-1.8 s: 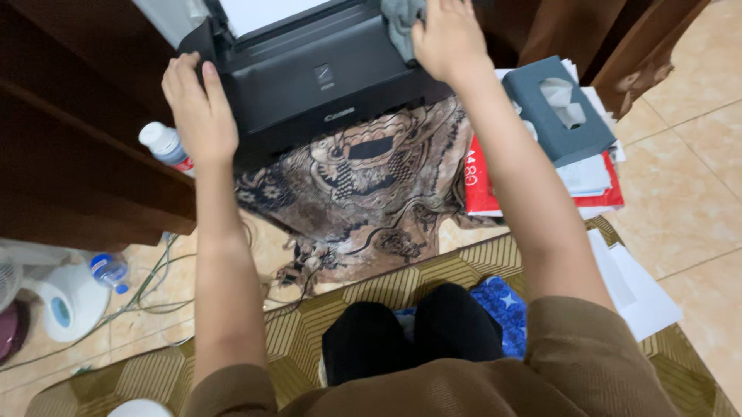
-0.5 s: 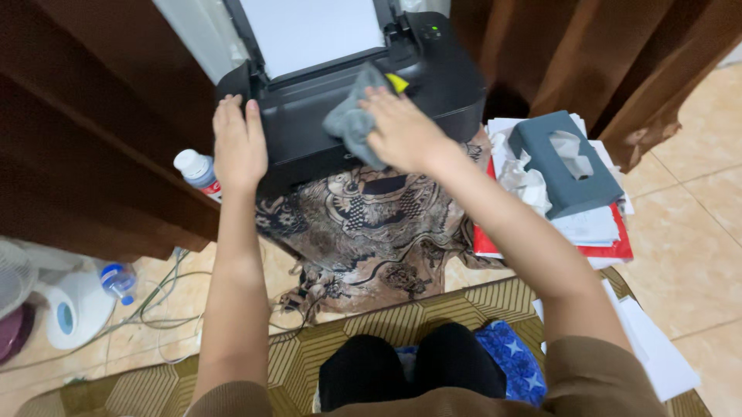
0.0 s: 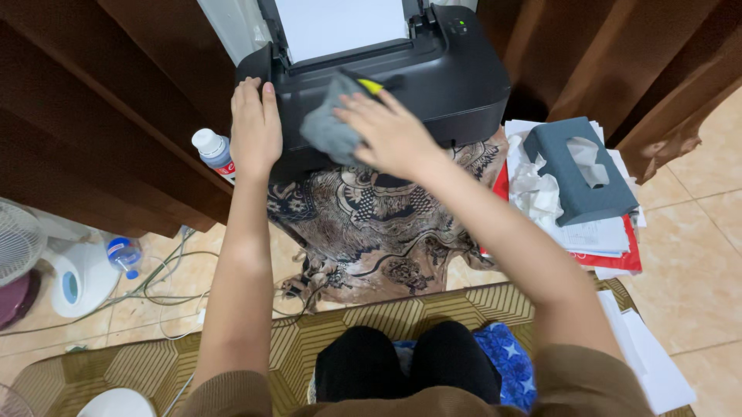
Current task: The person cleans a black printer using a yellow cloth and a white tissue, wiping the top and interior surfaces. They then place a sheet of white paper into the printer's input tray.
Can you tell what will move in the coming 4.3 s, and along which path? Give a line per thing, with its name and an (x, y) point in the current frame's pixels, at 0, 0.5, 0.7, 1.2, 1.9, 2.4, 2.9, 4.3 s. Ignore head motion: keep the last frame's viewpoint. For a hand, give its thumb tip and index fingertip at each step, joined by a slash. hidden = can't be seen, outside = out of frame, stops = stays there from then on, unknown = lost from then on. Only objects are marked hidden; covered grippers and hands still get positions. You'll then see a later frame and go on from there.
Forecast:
grey and yellow cleaning cloth: (337, 118) (390, 116) (340, 124) (332, 130) (443, 137) (410, 182) (375, 186) (378, 173)
left hand: (267, 87)/(258, 80) (273, 88)/(260, 81) (276, 88)/(260, 81) (279, 91)/(264, 81) (419, 185)/(399, 155) (402, 185)/(396, 175) (343, 167)/(343, 161) (309, 180)/(318, 161)
right hand: (362, 145)/(344, 110) (418, 148)/(394, 105) (364, 146)/(343, 112) (360, 145)/(338, 120) (450, 148)/(443, 138) (423, 171)/(413, 171) (422, 166)/(420, 194) (440, 158)/(412, 143)

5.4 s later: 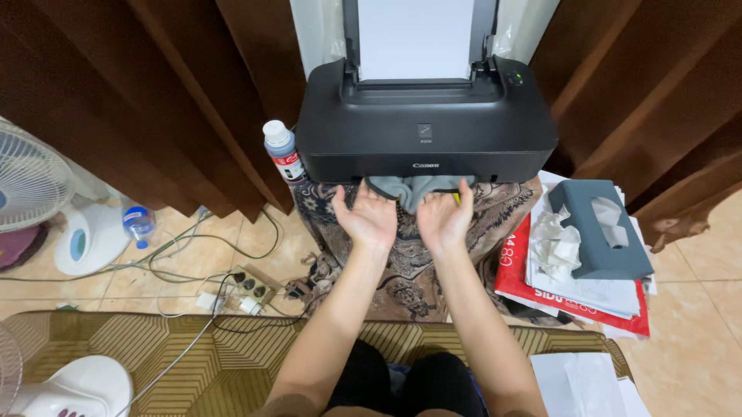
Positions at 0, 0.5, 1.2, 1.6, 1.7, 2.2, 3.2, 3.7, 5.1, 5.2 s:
grey and yellow cleaning cloth: (415, 189) (423, 189) (390, 190) (447, 191) (451, 190) (399, 191) (419, 216) (528, 231) (535, 180) (557, 168)
left hand: (338, 188)/(371, 164) (339, 183)/(369, 158) (328, 195)/(358, 177) (386, 182)/(415, 176) (391, 181)/(420, 175) (329, 200)/(359, 178) (342, 198)/(355, 182) (473, 109)/(478, 112) (512, 141)/(518, 116) (514, 142)/(520, 116)
right hand: (465, 180)/(436, 164) (483, 180)/(452, 163) (439, 176)/(405, 165) (505, 183)/(470, 164) (506, 184)/(473, 164) (442, 179)/(423, 169) (467, 216)/(452, 198) (560, 223)/(538, 202) (502, 173)/(513, 159) (526, 160)/(539, 146)

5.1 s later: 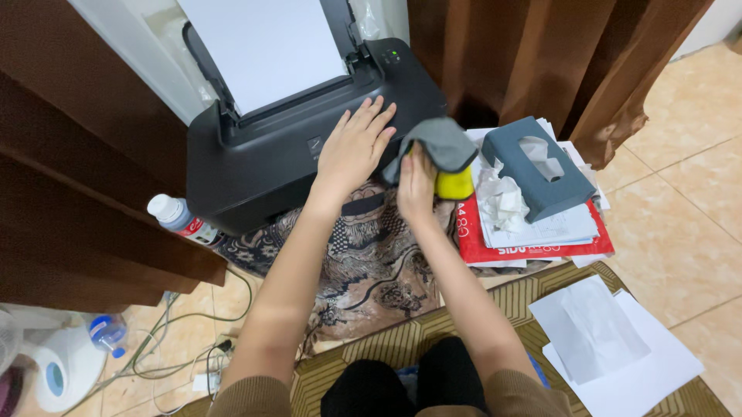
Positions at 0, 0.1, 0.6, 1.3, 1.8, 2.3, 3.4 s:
grey and yellow cleaning cloth: (442, 154) (456, 136) (450, 118) (440, 106) (425, 70) (416, 63) (378, 47)
left hand: (392, 132)/(390, 105) (394, 132)/(391, 105) (399, 137)/(385, 120) (398, 127)/(380, 93) stops
right hand: (407, 160)/(416, 141) (424, 140)/(434, 120) (423, 125)/(427, 107) (444, 102)/(437, 92) (426, 66)/(413, 72) (416, 55)/(406, 60) (363, 36)/(371, 45)

